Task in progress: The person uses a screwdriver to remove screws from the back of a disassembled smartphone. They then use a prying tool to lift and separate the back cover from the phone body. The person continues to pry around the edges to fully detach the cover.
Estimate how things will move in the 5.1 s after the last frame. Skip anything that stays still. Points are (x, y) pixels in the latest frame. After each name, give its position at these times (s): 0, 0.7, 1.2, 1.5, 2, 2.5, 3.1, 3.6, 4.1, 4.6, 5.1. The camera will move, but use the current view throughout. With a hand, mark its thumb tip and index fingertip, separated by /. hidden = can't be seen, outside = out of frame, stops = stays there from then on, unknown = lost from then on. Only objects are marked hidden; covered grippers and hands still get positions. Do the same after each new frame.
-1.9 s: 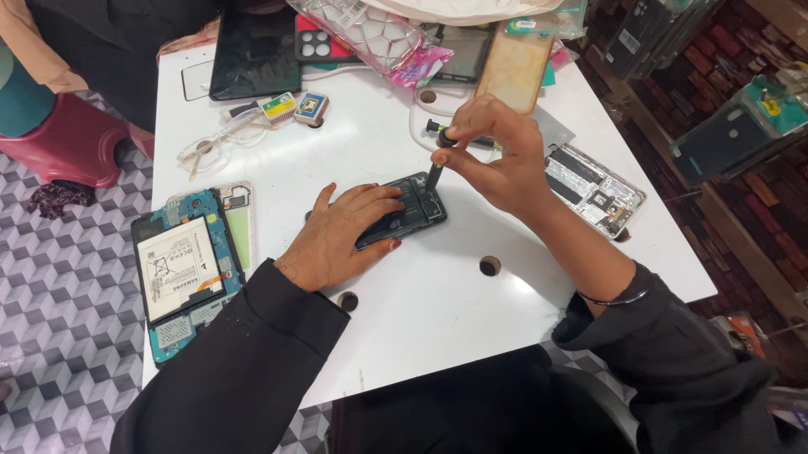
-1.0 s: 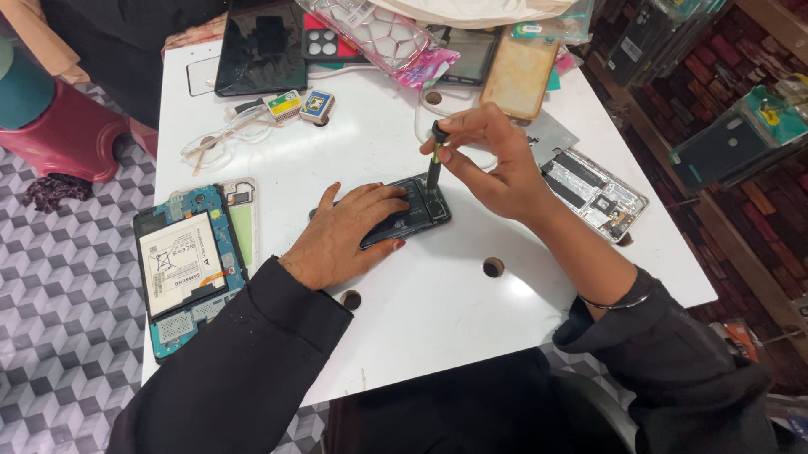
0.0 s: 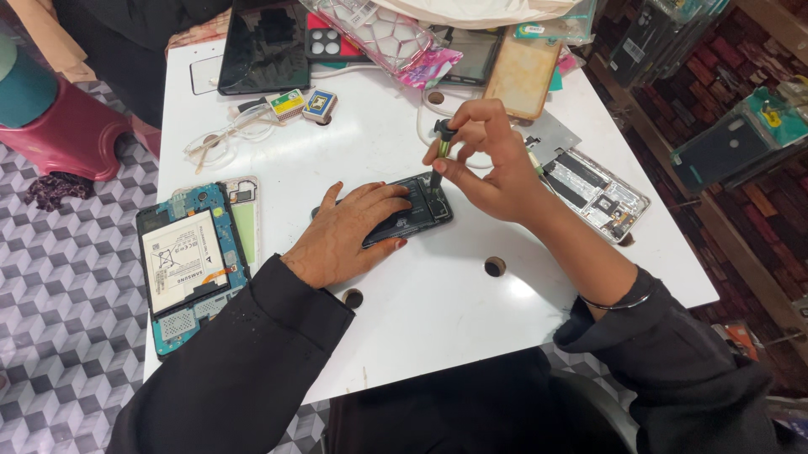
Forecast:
black smartphone with exposed back: (383, 217) (382, 217) (381, 217) (382, 217) (382, 217) (382, 215) (380, 216) (383, 217) (383, 246) (428, 271) (446, 278)
left hand: (399, 246)/(405, 209) (398, 248)/(405, 210) (398, 247)/(405, 210) (398, 247)/(405, 211) (398, 247)/(405, 209) (397, 247)/(404, 210) (398, 246)/(404, 208) (399, 244)/(391, 205) (405, 244)/(395, 209) (398, 335)/(429, 278) (418, 350)/(450, 269)
right hand: (435, 163)/(457, 126) (433, 182)/(455, 131) (440, 158)/(442, 128) (439, 162)/(452, 129) (441, 158)/(458, 141) (445, 143)/(459, 130) (441, 147)/(456, 128) (440, 159)/(447, 136) (434, 161)/(456, 134) (421, 176)/(431, 113) (421, 180)/(446, 116)

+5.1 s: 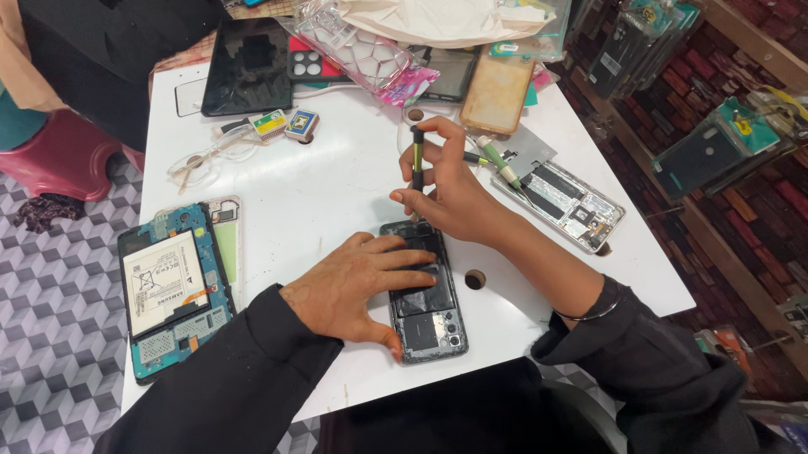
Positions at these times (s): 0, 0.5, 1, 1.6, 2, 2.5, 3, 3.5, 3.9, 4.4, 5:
black smartphone with exposed back: (423, 291) (399, 251) (341, 223) (339, 225) (338, 226) stops
black and green precision screwdriver: (418, 168) (466, 134) (450, 129) (409, 160) (406, 163) (391, 179) (391, 174) (391, 173) (388, 177) (392, 175) (395, 172)
left hand: (396, 364)/(427, 282) (407, 311)/(389, 242) (391, 248)/(363, 191) (389, 262)/(358, 201) (389, 263)/(358, 202) (387, 262)/(356, 202) (381, 257)/(384, 226) stops
right hand: (397, 195)/(419, 133) (445, 124)/(500, 96) (432, 150)/(474, 89) (398, 196)/(420, 119) (400, 200)/(413, 126) (393, 204)/(391, 149) (392, 198)/(396, 134) (394, 197)/(386, 135) (385, 208)/(380, 134) (399, 199)/(385, 137) (398, 199)/(390, 133)

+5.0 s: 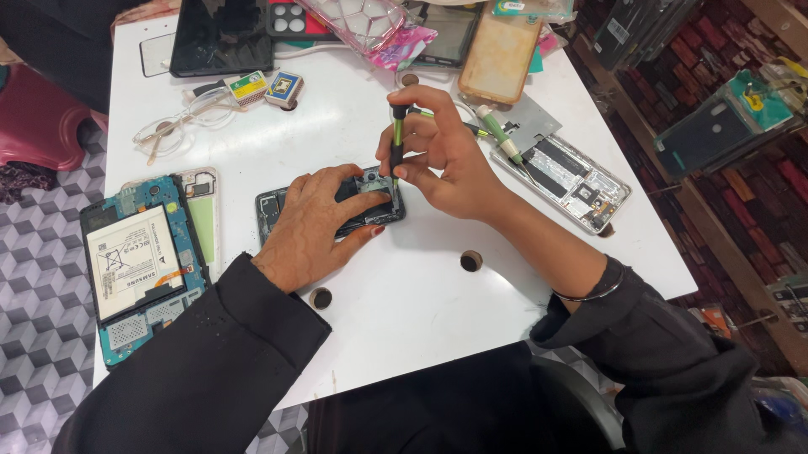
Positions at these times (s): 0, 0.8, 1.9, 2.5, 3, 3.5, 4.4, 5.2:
black smartphone with exposed back: (331, 206) (331, 206) (329, 209) (329, 211) (333, 211) (351, 224) stops
black and green precision screwdriver: (398, 144) (398, 142) (389, 148) (394, 144) (391, 137) (392, 142) (390, 144) (375, 148)
left hand: (377, 236)/(384, 203) (381, 232)/(383, 203) (381, 220)/(383, 211) (334, 194)/(331, 189) (342, 198)/(338, 194) (364, 215)/(357, 206) (283, 179)/(285, 172) (379, 257)/(366, 195)
right hand: (400, 174)/(394, 100) (401, 172)/(393, 98) (384, 179)/(397, 105) (396, 170)/(398, 104) (385, 164)/(402, 87) (383, 165)/(407, 95) (382, 165)/(402, 103) (384, 161)/(377, 109)

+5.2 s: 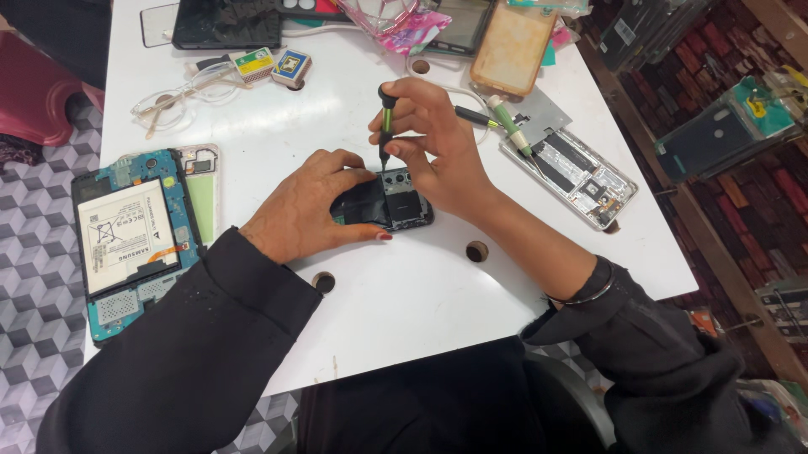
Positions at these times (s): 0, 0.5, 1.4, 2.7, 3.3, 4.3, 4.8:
right hand: (393, 145)/(391, 90) (388, 149)/(393, 95) (387, 140)/(406, 87) (406, 134)/(407, 76) (390, 133)/(404, 71) (382, 140)/(398, 71) (376, 146)/(394, 72)

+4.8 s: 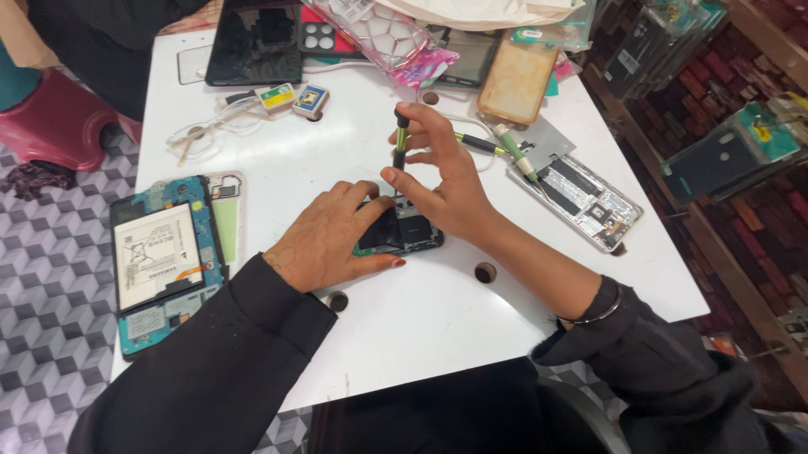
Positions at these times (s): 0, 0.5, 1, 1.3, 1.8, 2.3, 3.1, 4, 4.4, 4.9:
left hand: (397, 266)/(389, 203) (400, 266)/(392, 204) (398, 266)/(391, 206) (397, 266)/(383, 203) (400, 266)/(384, 202) (385, 223)/(380, 207) (381, 224)/(382, 209) (377, 220)/(381, 211) (401, 249)/(384, 206) (400, 249)/(384, 208)
right hand: (388, 175)/(405, 109) (401, 161)/(403, 96) (404, 162)/(404, 113) (386, 183)/(403, 115) (411, 170)/(409, 107) (406, 169)/(412, 107) (405, 171)/(408, 111) (402, 172)/(405, 113) (395, 174)/(406, 108) (391, 181)/(395, 118)

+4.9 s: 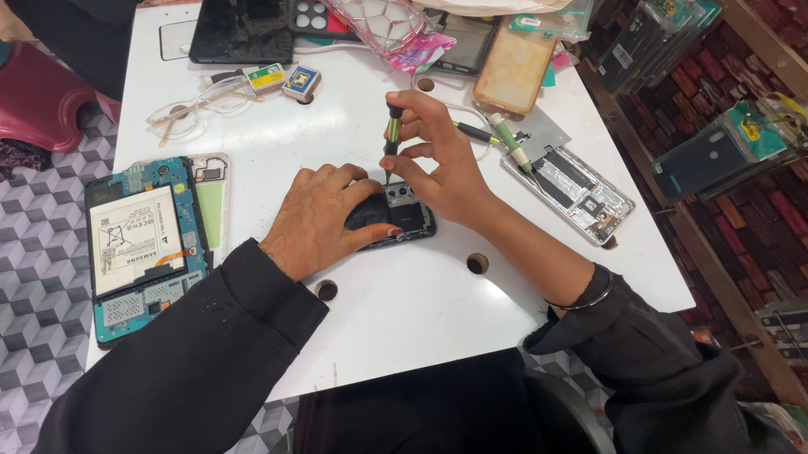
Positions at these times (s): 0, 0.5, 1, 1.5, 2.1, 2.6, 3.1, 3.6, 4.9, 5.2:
black and green precision screwdriver: (391, 140) (389, 137) (390, 136) (395, 135) (396, 135) (394, 135) (395, 135) (396, 134) (397, 156) (397, 154)
right hand: (386, 164)/(393, 97) (380, 171)/(394, 92) (385, 173)/(400, 86) (400, 167)/(405, 85) (397, 167)/(406, 84) (402, 167)/(406, 86) (401, 167)/(406, 86) (394, 167)/(408, 82) (395, 177)/(404, 123) (402, 168)/(405, 118)

